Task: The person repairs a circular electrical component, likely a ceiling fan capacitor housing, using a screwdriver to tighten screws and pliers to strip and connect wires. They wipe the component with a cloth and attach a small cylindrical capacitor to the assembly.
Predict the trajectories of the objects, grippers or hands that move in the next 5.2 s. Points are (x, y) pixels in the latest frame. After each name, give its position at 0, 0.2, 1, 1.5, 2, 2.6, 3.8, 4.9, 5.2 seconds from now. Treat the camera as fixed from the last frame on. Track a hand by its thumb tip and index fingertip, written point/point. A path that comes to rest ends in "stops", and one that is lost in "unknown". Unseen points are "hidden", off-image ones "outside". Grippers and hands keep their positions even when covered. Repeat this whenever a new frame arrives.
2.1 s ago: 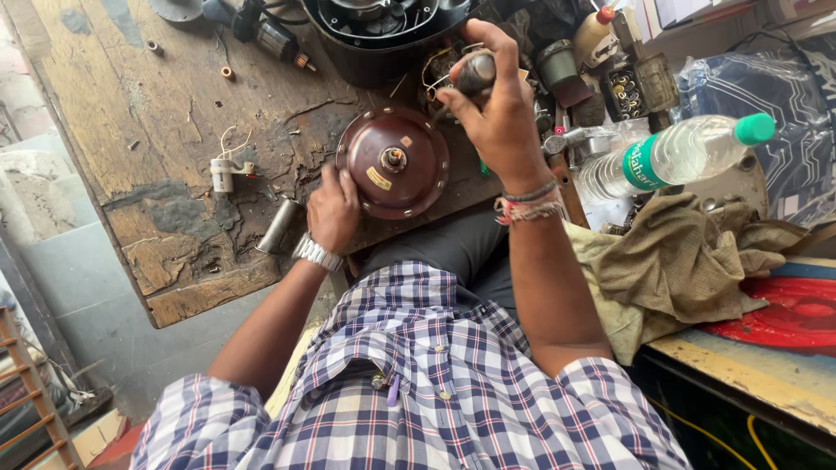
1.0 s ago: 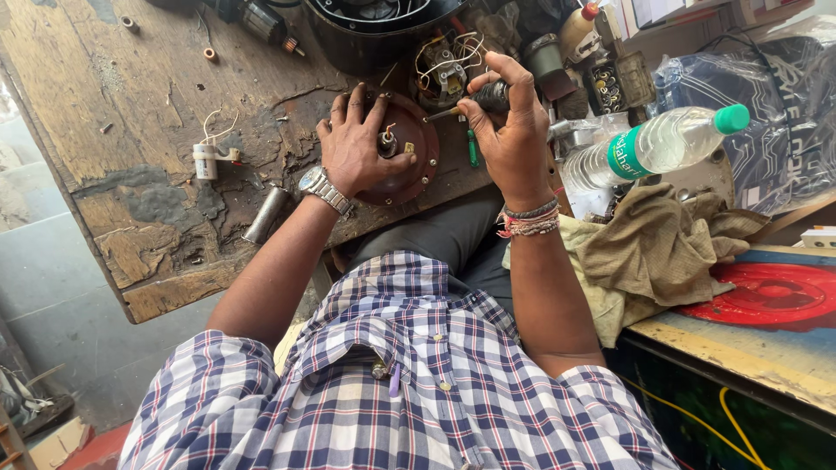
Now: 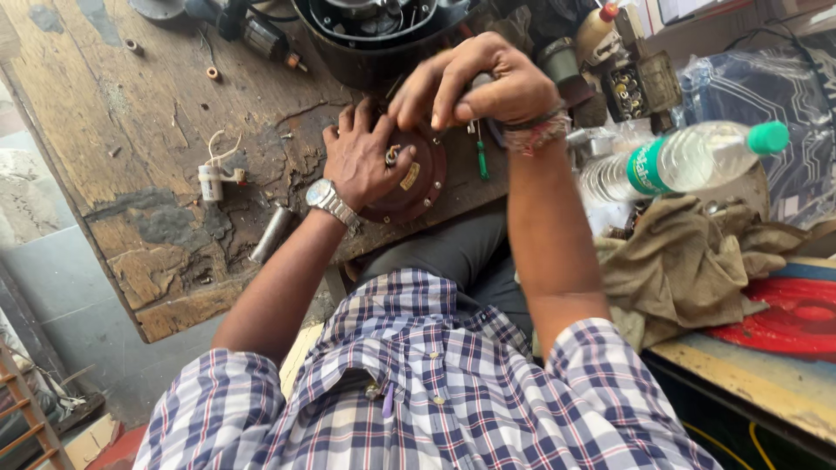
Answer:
large black-handled screwdriver: (460, 110) (456, 103) (480, 109) (477, 108) (474, 111) (480, 101) (488, 151) (476, 134) (459, 129)
left hand: (410, 154)/(390, 118) (407, 152)/(393, 112) (414, 143)/(399, 100) (413, 147)/(397, 110) (411, 148)/(397, 111) (407, 147)/(396, 108) (405, 149)/(381, 112) stops
right hand: (463, 124)/(454, 124) (473, 38)/(448, 43) (515, 58)/(502, 71) (501, 57)/(481, 81) (486, 73)/(461, 95) (527, 45)/(501, 61) (498, 121)/(502, 117) (490, 103)/(494, 82) (442, 111)/(462, 65)

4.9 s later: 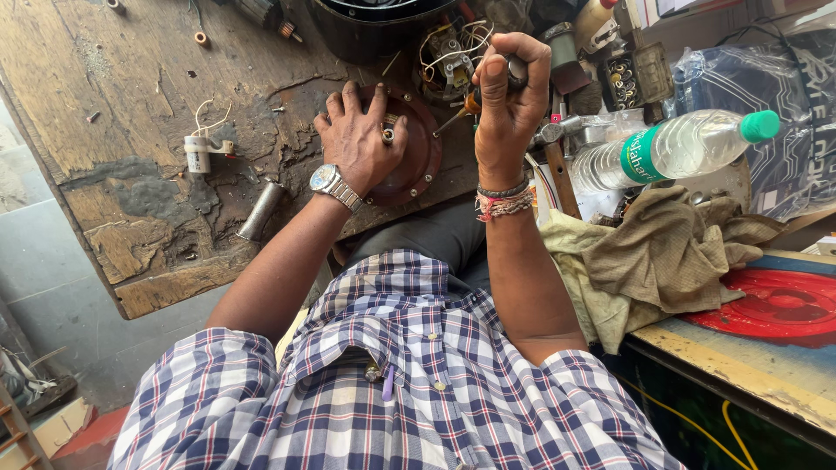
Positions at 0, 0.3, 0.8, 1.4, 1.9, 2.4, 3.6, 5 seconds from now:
large black-handled screwdriver: (477, 101) (461, 92) (469, 95) (468, 78) (467, 74) (468, 72) (468, 89) (464, 75)
right hand: (492, 67)/(496, 48) (445, 72)/(465, 25) (455, 93)/(469, 25) (486, 83)/(457, 94) (476, 55)/(455, 67) (506, 10)/(486, 24) (502, 48)/(484, 54) (477, 61)/(450, 89)

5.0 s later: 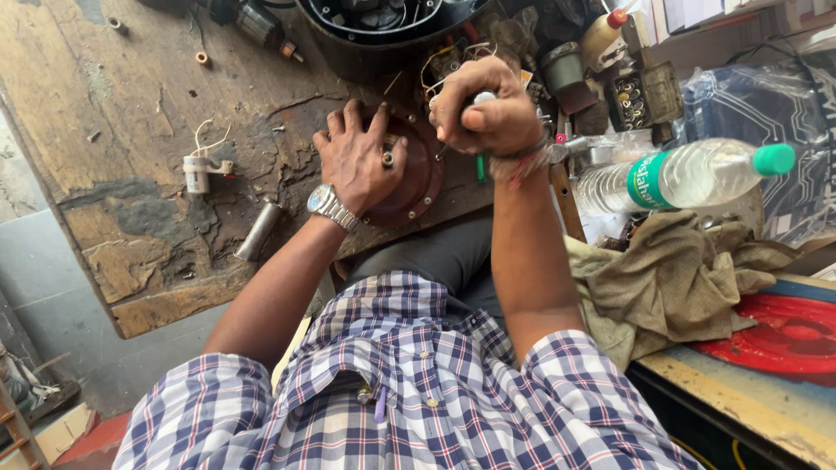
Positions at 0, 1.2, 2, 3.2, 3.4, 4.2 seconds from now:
large black-handled screwdriver: (464, 125) (514, 188) (486, 164) (463, 164) (465, 149) (464, 144)
left hand: (403, 145)/(380, 100) (407, 176)/(373, 97) (398, 150)/(371, 112) stops
right hand: (477, 115)/(450, 136) (541, 165)/(588, 151) (525, 135)/(521, 108) (474, 151)/(465, 154) (475, 127)/(459, 139) (442, 137)/(444, 133)

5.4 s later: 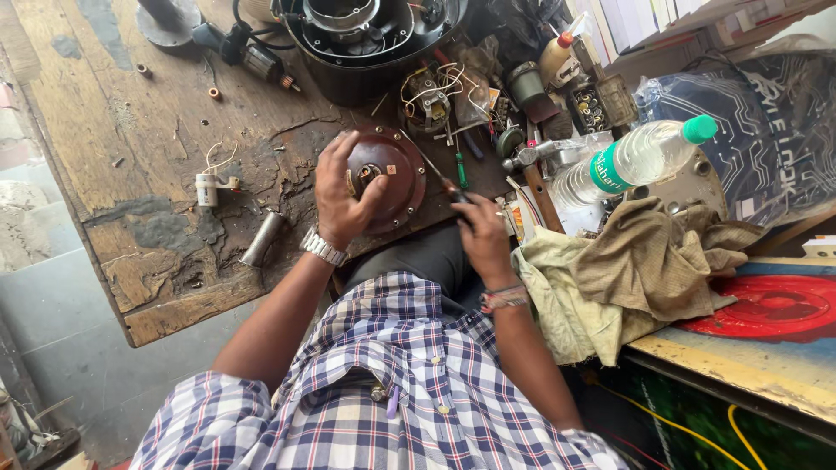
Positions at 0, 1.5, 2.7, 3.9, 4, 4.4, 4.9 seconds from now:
large black-handled screwdriver: (443, 179) (427, 177) (468, 140) (426, 118) (425, 116) (426, 110) (423, 86)
left hand: (384, 174)/(353, 131) (316, 136)/(366, 126) (392, 167)/(366, 119) (395, 168)/(371, 120) (394, 167)/(370, 120) (396, 166)/(370, 116) (391, 160)/(369, 112)
right hand: (460, 220)/(455, 202) (422, 195)/(415, 198) (516, 118)/(504, 110) (451, 93)/(437, 115) (453, 78)/(437, 106) (456, 85)/(437, 111) (448, 95)/(433, 113)

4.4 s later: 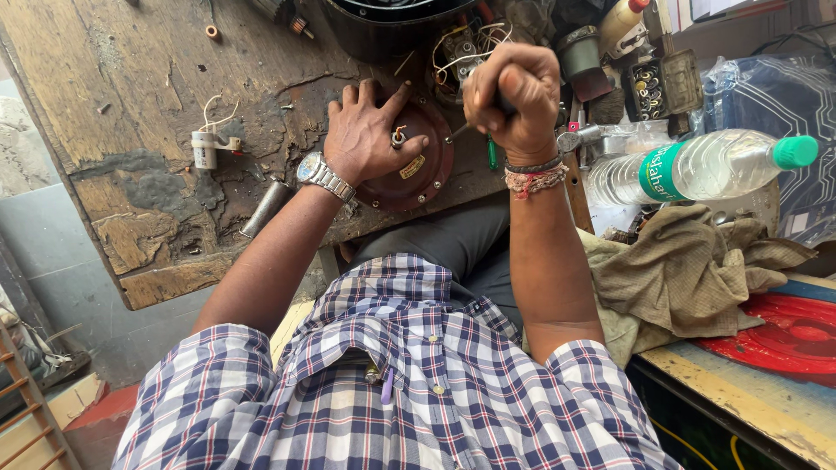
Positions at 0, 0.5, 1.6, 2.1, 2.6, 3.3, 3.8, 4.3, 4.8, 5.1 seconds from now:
round maroon fan motor housing: (398, 153) (398, 148) (400, 153) (398, 158) (387, 165) (395, 196) (391, 168) (397, 175) (401, 169) (405, 165)
large black-handled screwdriver: (479, 114) (487, 83) (579, 218) (550, 116) (559, 128) stops
wooden-handled hammer: (576, 178) (576, 178) (576, 178) (576, 178) (576, 178) (576, 178) (576, 178) (582, 192) (586, 168) (600, 149)
left hand: (425, 146)/(404, 83) (421, 139)/(403, 78) (420, 139)/(402, 83) (418, 146)/(401, 88) (422, 141)/(414, 156) (440, 171)/(437, 177) (426, 130)/(422, 143) (432, 137)/(428, 145) (389, 100)/(413, 124) (347, 73)/(397, 109)
right hand: (518, 76)/(487, 100) (508, 92)/(483, 106) (590, 173)/(594, 173) (533, 142)/(535, 119) (431, 197)/(425, 199) (443, 206)/(442, 191) (513, 269)/(517, 264) (560, 220)/(572, 200) (577, 162)/(597, 136) (584, 142)/(583, 147)

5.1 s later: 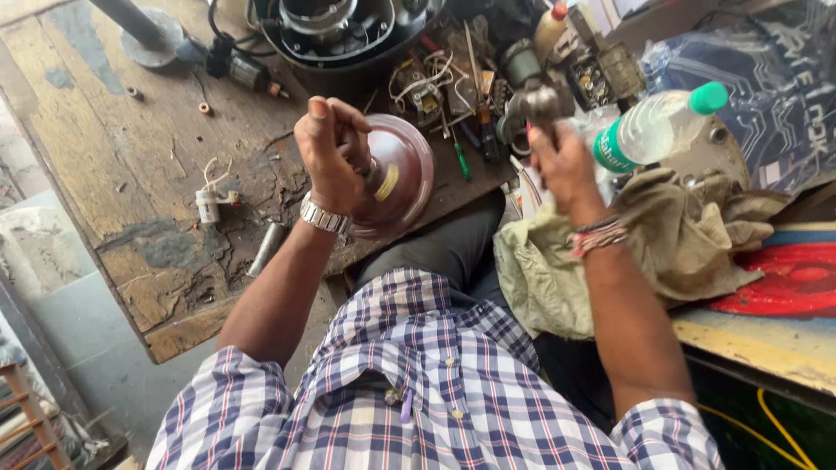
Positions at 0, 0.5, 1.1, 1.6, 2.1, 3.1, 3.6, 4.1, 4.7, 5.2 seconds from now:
round maroon fan motor housing: (375, 176) (372, 177) (377, 193) (417, 237) (388, 175) (385, 169) (383, 179) (385, 179) (381, 191) (377, 193)
wooden-handled hammer: (549, 132) (506, 192) (554, 161) stops
left hand: (308, 107)/(360, 131) (269, 106)/(334, 132) (341, 139)/(374, 155) (421, 204)/(431, 210) (397, 143)/(409, 158) (389, 131)/(403, 146) (392, 131)/(403, 146) (394, 135)/(407, 147) (358, 199)/(336, 171) (363, 202)/(352, 184)
right hand: (536, 130)/(539, 136) (499, 196)/(482, 207) (440, 199)/(440, 175) (397, 134)/(394, 134) (483, 273)/(474, 272) (392, 241)/(431, 185) (389, 238)/(435, 176) (397, 239)/(424, 180) (441, 193)/(462, 164) (460, 185)/(469, 162)

